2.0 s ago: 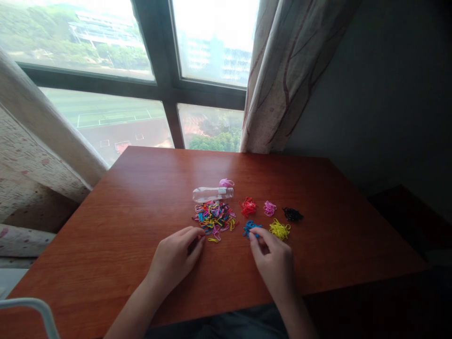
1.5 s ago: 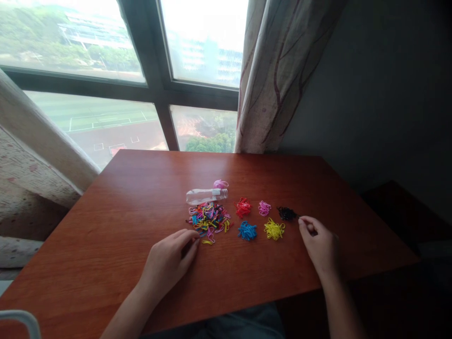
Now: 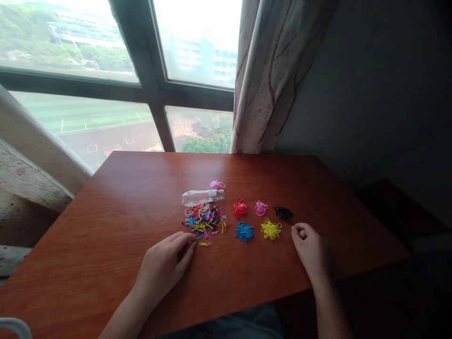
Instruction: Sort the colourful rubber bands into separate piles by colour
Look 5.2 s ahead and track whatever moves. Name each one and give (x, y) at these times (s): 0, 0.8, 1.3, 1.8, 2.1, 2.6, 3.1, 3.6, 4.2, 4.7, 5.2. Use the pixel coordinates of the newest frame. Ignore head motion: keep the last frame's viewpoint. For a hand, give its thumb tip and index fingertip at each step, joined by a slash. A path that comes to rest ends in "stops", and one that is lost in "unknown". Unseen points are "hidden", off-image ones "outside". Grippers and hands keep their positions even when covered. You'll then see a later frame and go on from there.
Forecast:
pink rubber band: (208, 240) (208, 240) (208, 240) (208, 240) (208, 240) (208, 240) (209, 239) (240, 218) (258, 206) hidden hidden
left hand: (195, 245)/(195, 245) (194, 244)/(196, 244) (194, 244)/(195, 245) (195, 245)/(196, 245) (194, 245)/(196, 245) (199, 241)/(203, 241) (204, 240)/(205, 243) (235, 219)/(235, 223) (252, 207)/(252, 210) (194, 241)/(197, 241) (193, 246)/(197, 247)
right hand: (294, 228)/(294, 231) (299, 223)/(297, 224) (298, 223)/(296, 225) (294, 217)/(293, 219) (288, 220)/(286, 221) (230, 254)/(223, 255) (231, 254)/(225, 255) (230, 253)/(224, 256) (229, 253)/(223, 256) (228, 253)/(221, 255) (212, 250)/(208, 251)

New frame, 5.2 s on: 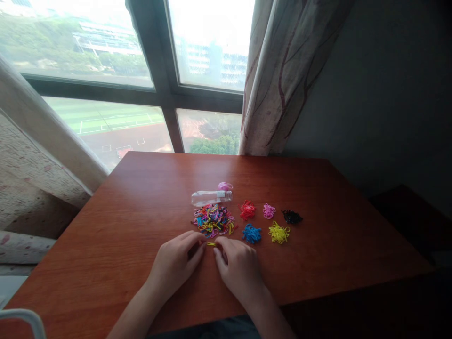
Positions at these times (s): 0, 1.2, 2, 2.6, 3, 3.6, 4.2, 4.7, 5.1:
yellow rubber band: (211, 244) (285, 236) hidden hidden hidden hidden hidden hidden hidden
blue rubber band: hidden (208, 236) (208, 236) (207, 238) (206, 239) (247, 229) hidden hidden hidden
left hand: (201, 245)/(205, 245) (203, 244)/(205, 245) (202, 244)/(204, 243) (202, 241)/(203, 238) (200, 242)/(203, 241) (243, 234)/(248, 237) (216, 236)/(220, 236) (203, 242)/(207, 241) (202, 244)/(208, 243)
right hand: (219, 250)/(216, 250) (291, 235)/(290, 239) (238, 251)/(234, 257) (231, 252)/(226, 257) (232, 254)/(227, 259) (232, 263)/(227, 269) (231, 262)/(226, 267) (220, 247)/(220, 247) (219, 239)/(216, 241)

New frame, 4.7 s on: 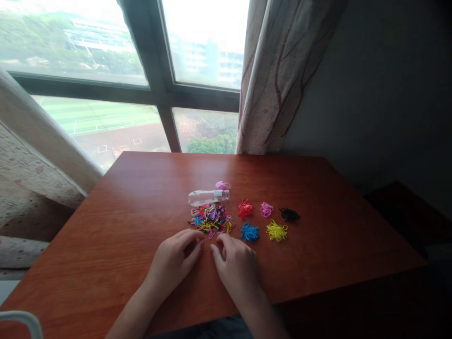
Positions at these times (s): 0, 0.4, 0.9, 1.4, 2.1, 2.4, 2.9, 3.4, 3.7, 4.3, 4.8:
pink rubber band: (212, 234) (212, 233) (211, 237) (255, 214) (264, 211) hidden hidden hidden hidden hidden hidden
yellow rubber band: hidden hidden hidden hidden hidden hidden (228, 227) (223, 233) (218, 238) (216, 236) (221, 246)
right hand: (218, 246)/(218, 246) (217, 238)/(214, 240) (219, 241)/(215, 246) (261, 216)/(259, 219) (268, 213)/(265, 214) (243, 236)/(238, 238) (231, 237)/(231, 234) (233, 237)/(230, 237) (227, 240)/(223, 240) (224, 241)/(220, 241) (229, 249)/(225, 252)

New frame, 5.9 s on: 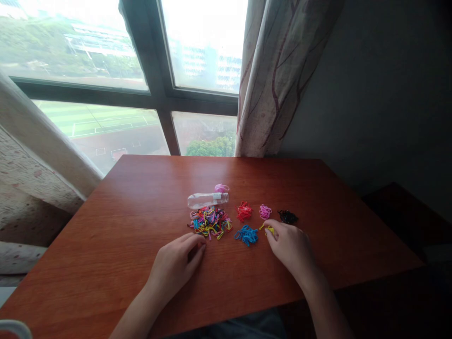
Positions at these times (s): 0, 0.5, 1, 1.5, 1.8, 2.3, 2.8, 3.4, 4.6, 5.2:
yellow rubber band: (263, 226) (273, 223) hidden hidden hidden hidden hidden hidden hidden hidden
pink rubber band: (210, 235) (210, 235) (210, 235) (210, 235) (210, 235) (209, 236) (210, 237) (256, 216) hidden hidden
left hand: (201, 247)/(205, 248) (202, 247)/(205, 247) (201, 247)/(204, 247) (202, 247)/(205, 248) (207, 244)/(205, 245) (205, 241)/(205, 243) (205, 239)/(204, 244) (249, 216)/(249, 218) (191, 230)/(192, 227) (190, 235)/(193, 230)
right hand: (270, 230)/(265, 227) (278, 223)/(276, 224) (287, 233)/(286, 236) (283, 228)/(280, 230) (238, 249)/(232, 255) (228, 256)/(222, 262) (228, 257)/(222, 262) (228, 258)/(226, 266) (227, 247)/(232, 229) (225, 235)/(230, 217)

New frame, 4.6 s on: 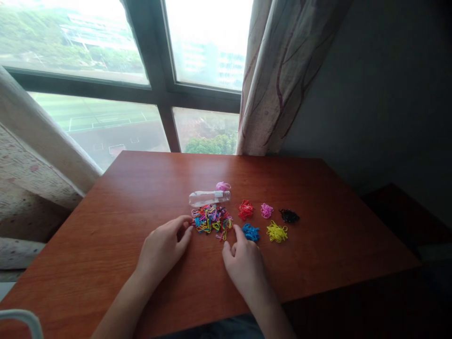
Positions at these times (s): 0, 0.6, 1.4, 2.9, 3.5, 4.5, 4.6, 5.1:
blue rubber band: hidden hidden hidden (217, 245) (245, 236) hidden hidden hidden
left hand: (192, 228)/(193, 224) (191, 233)/(194, 227) (193, 239)/(199, 235) (195, 245)/(198, 242) (195, 244)/(199, 242) (197, 248)/(200, 248) (202, 253)/(205, 255) (209, 252)/(208, 255)
right hand: (229, 245)/(233, 227) (226, 233)/(231, 215) (228, 245)/(220, 236) (221, 245)/(218, 245) (250, 240)/(248, 240) (224, 255)/(219, 260) stops

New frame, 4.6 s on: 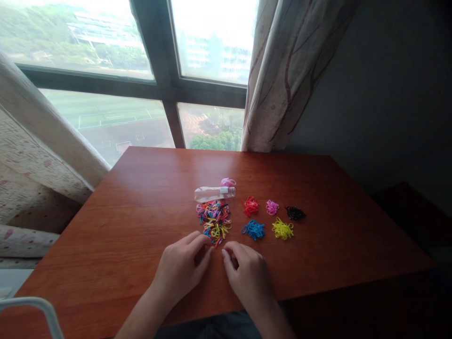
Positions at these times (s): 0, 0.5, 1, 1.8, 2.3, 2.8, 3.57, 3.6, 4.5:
red rubber band: (217, 243) (219, 243) (219, 218) (248, 204) hidden hidden hidden hidden hidden
yellow rubber band: hidden hidden (219, 237) (219, 237) (219, 237) (219, 237) (220, 234) (220, 234) (289, 232)
left hand: (208, 248)/(210, 249) (214, 246)/(213, 250) (215, 221)/(213, 223) (242, 207)/(241, 209) (228, 208)/(228, 209) (206, 242)/(208, 241) (206, 245)/(208, 245) stops
right hand: (229, 251)/(225, 256) (230, 252)/(224, 256) (228, 252)/(225, 259) (228, 252)/(225, 259) (229, 252)/(225, 258) (229, 251)/(225, 257) (224, 241)/(223, 245) (224, 241)/(223, 244) (293, 236)/(292, 237)

